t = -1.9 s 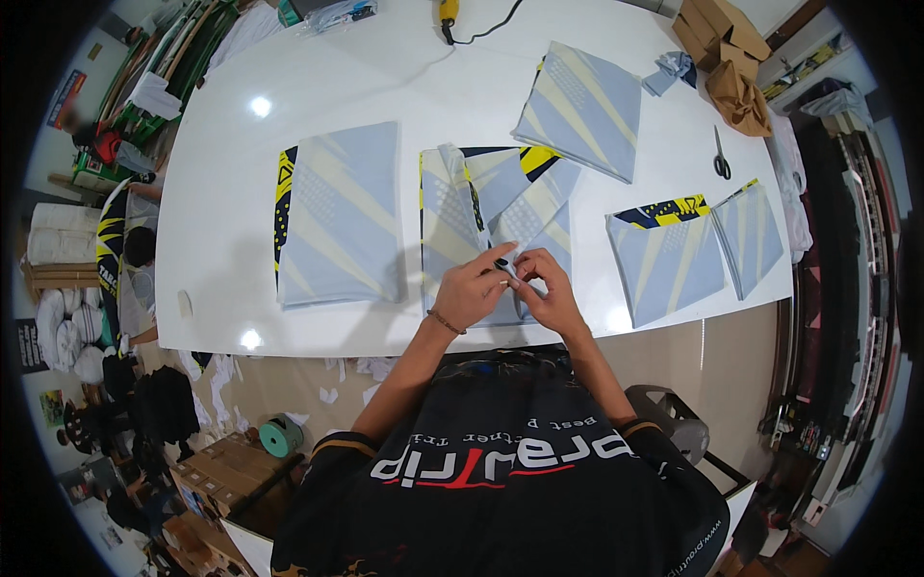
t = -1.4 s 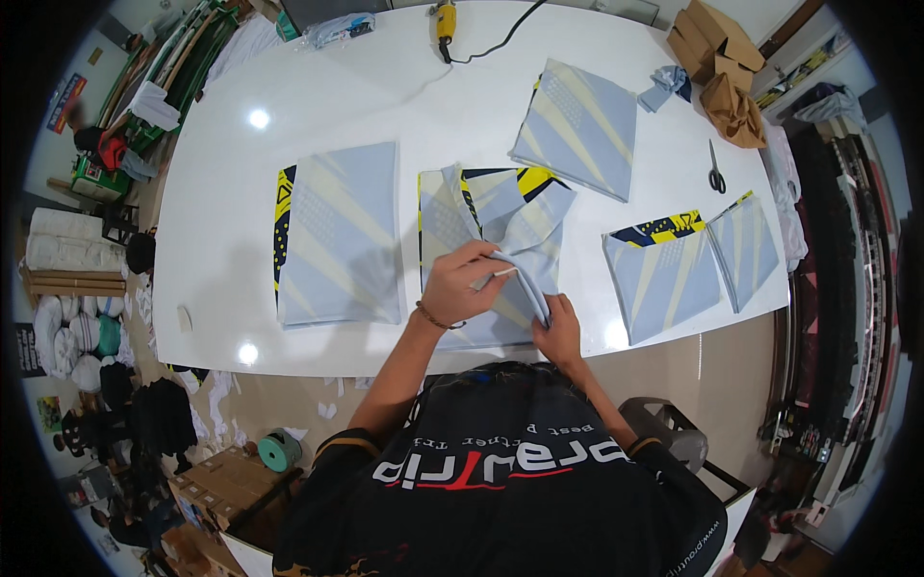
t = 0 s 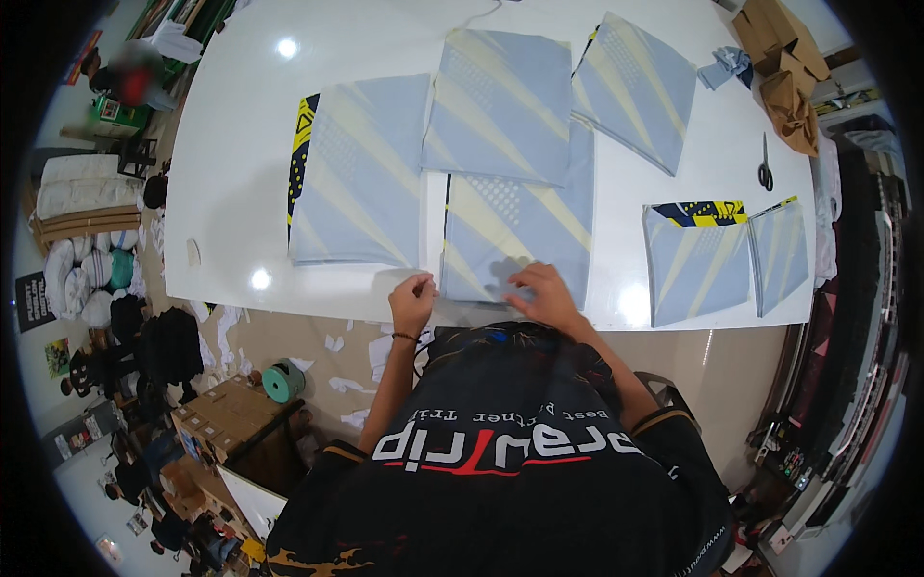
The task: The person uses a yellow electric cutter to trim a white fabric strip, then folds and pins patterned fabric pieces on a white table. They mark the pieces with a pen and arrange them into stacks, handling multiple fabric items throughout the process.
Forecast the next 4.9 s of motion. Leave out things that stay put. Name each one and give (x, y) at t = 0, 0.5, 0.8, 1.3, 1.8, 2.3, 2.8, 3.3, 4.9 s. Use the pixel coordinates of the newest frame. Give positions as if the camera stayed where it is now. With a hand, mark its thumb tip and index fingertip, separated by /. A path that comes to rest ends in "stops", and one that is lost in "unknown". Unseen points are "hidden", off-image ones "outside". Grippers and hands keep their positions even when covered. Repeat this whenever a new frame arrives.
light blue jersey panel with yellow and navy print: (517, 231) (518, 230) (518, 240) (569, 267) (604, 316) (609, 411) (560, 565) outside (535, 561)
left hand: (430, 280)/(428, 275) (440, 295)/(436, 292) (459, 289)/(443, 292) (424, 300)/(413, 289) (377, 298)/(359, 265) (418, 110)/(431, 92) (736, 451)/(751, 434) outside (566, 546)/(567, 536)
right hand: (512, 294)/(515, 280) (471, 289)/(474, 280) (585, 253)/(587, 252) (714, 317)/(715, 316) (752, 363)/(752, 360) (650, 516)/(648, 517) outside outside (520, 548)/(513, 555)

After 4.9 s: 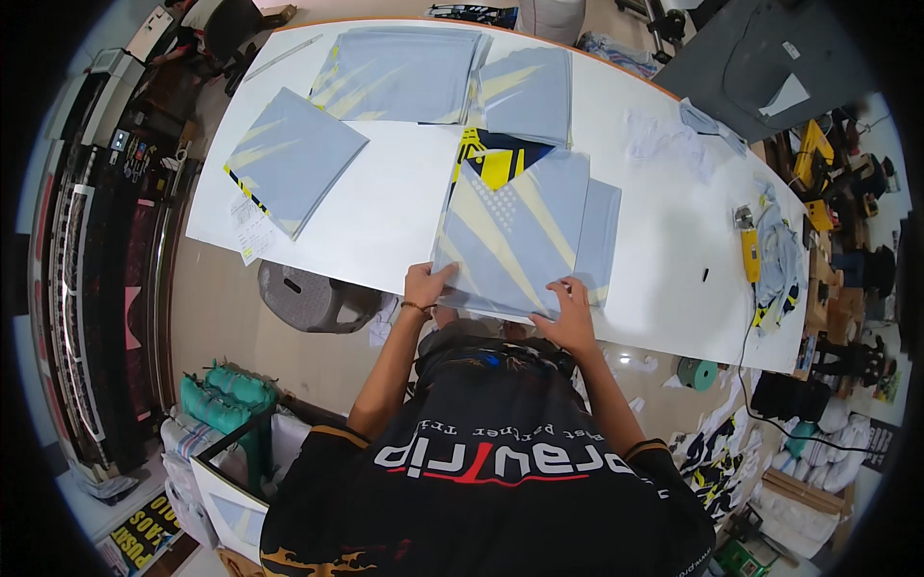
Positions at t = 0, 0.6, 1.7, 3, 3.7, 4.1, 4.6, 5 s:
light blue jersey panel with yellow and navy print: (513, 231) (509, 224) (508, 224) (561, 173) (547, 214) (542, 222) (547, 220) (619, 245)
left hand: (456, 265)/(453, 274) (436, 286)/(426, 299) (437, 285)/(430, 288) (433, 127)/(431, 87) (587, 295)/(589, 285) (599, 305)/(599, 297) (594, 314)/(597, 299) (582, 339)/(583, 327)
right hand: (534, 316)/(549, 292) (550, 306)/(565, 302) (558, 317)/(561, 307) (697, 167)/(693, 175) (610, 170)/(611, 165) (610, 186)/(611, 182) (625, 215)/(631, 209) (657, 317)/(667, 315)

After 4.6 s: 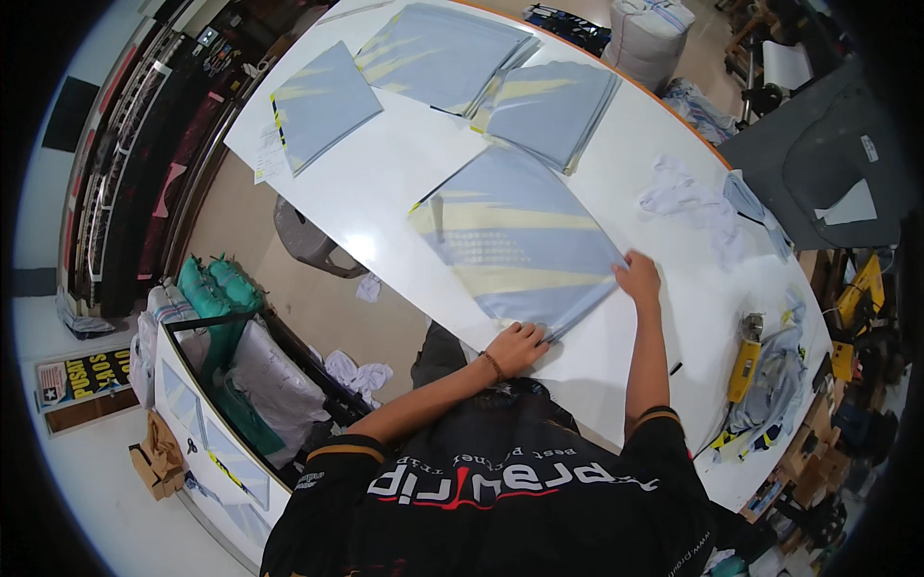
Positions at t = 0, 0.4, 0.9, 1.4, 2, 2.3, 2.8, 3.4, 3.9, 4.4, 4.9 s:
light blue jersey panel with yellow and navy print: (517, 242) (590, 300) (593, 303) (606, 285) (618, 275) stops
light blue sleeve piece with yellow streaks: (549, 113) (549, 113) (549, 113) (549, 113) (549, 113) (551, 111) (530, 131) (442, 209) (428, 193) stops
light blue sleeve piece with yellow streaks: hidden hidden hidden hidden hidden hidden hidden (555, 115) (554, 100) (574, 240) (658, 241)
left hand: (531, 357)/(541, 344) (505, 375)/(513, 365) (565, 262)/(558, 226) (573, 222)/(564, 211) (514, 219)/(511, 221) (518, 197)/(520, 209) (480, 147)/(482, 150) (391, 234)/(386, 244) (501, 145)/(532, 175) (545, 207)/(562, 237) (609, 281)/(619, 270)
right hand: (613, 271)/(625, 268) (605, 392)/(619, 394) (626, 333)/(643, 335) (642, 314)/(649, 323) (560, 161)/(564, 165) (557, 146)/(559, 159) (514, 182)/(512, 189) (566, 169)/(578, 175) (571, 112)/(570, 117) (615, 230)/(613, 221) (688, 314)/(687, 312)

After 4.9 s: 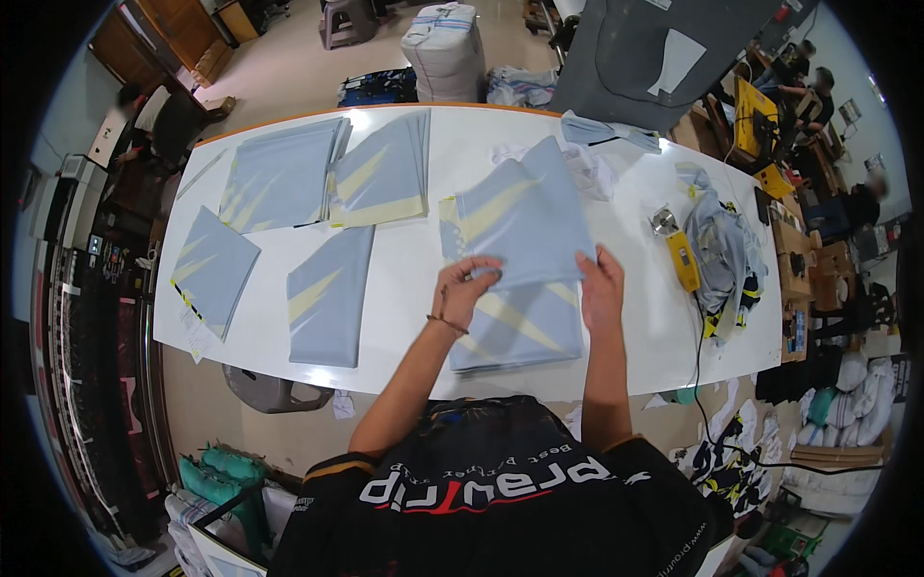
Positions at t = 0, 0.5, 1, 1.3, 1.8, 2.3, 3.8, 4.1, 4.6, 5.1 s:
light blue jersey panel with yellow and navy print: (517, 325) (517, 325) (473, 269) (476, 269) (477, 293) (482, 281) (460, 220) (452, 216) stops
light blue sleeve piece with yellow streaks: (520, 219) (517, 295) (522, 290) (525, 286) hidden hidden hidden hidden hidden hidden
long white fabric strip: (592, 173) (592, 173) (592, 173) (592, 173) (592, 173) (592, 173) (557, 160) (555, 216) (550, 251) (553, 231)
left hand: (496, 278)/(499, 265) (512, 355)/(510, 337) (569, 372)/(576, 351) (565, 366)/(566, 356) (473, 366)/(462, 360) (529, 364)/(520, 349) (461, 294)/(461, 260) (479, 289)/(484, 260) (487, 346)/(496, 334) (460, 289)/(465, 279)
right hand: (577, 257)/(576, 257) (564, 330)/(577, 332) (545, 229)/(562, 226) (555, 225)/(559, 228) (473, 212)/(480, 212) (504, 227)/(519, 223) (578, 221)/(585, 213) (509, 339)/(512, 334) (529, 292)/(531, 278) (659, 193)/(669, 191)

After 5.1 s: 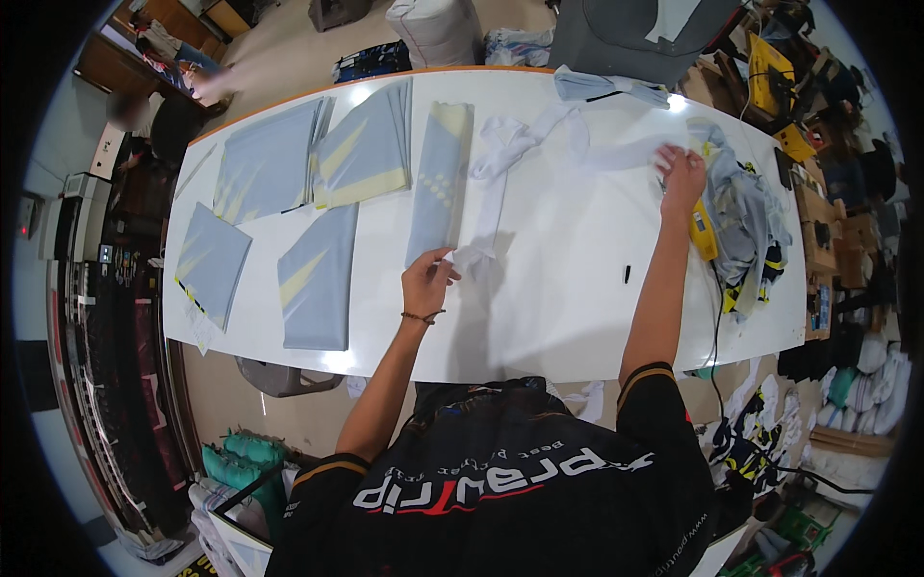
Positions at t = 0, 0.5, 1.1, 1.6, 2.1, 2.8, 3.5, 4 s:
long white fabric strip: (498, 195) (478, 242) (505, 272) (466, 291) (486, 296) (480, 293) (467, 301) (464, 303)
left hand: (447, 264)/(452, 253) (463, 307)/(453, 303) (385, 315)/(384, 301) (381, 328)/(379, 322) (397, 308)/(396, 297) (403, 309)/(400, 304) (397, 311)/(395, 307) (392, 314)/(390, 313)
right hand: (667, 150)/(678, 148) (504, 238)/(487, 228) (580, 262)/(574, 259) (567, 255)/(559, 250) (578, 272)/(575, 263) (559, 274)/(562, 270) (545, 280)/(546, 276) (548, 284)/(545, 277)

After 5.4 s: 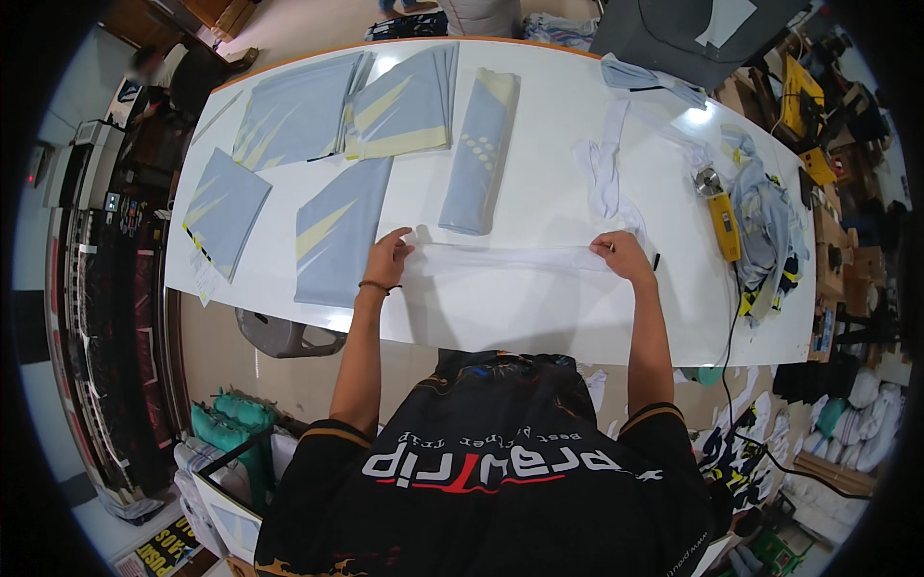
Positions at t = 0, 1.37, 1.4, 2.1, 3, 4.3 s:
light blue jersey panel with yellow and navy print: (479, 151) (482, 156) (479, 157) (484, 234) (494, 257) (494, 257)
long white fabric strip: (505, 258) (525, 271) (525, 271) (525, 271) (532, 252) (515, 205)
left hand: (407, 248)/(408, 229) (450, 198)/(438, 197) (453, 194)/(442, 194) (474, 294)/(465, 297) (431, 249)/(422, 254) (492, 234)/(492, 235)
right hand: (593, 247)/(596, 248) (523, 220)/(527, 209) (513, 213)/(519, 202) (487, 291)/(492, 284) (560, 239)/(567, 234) (499, 230)/(498, 217)

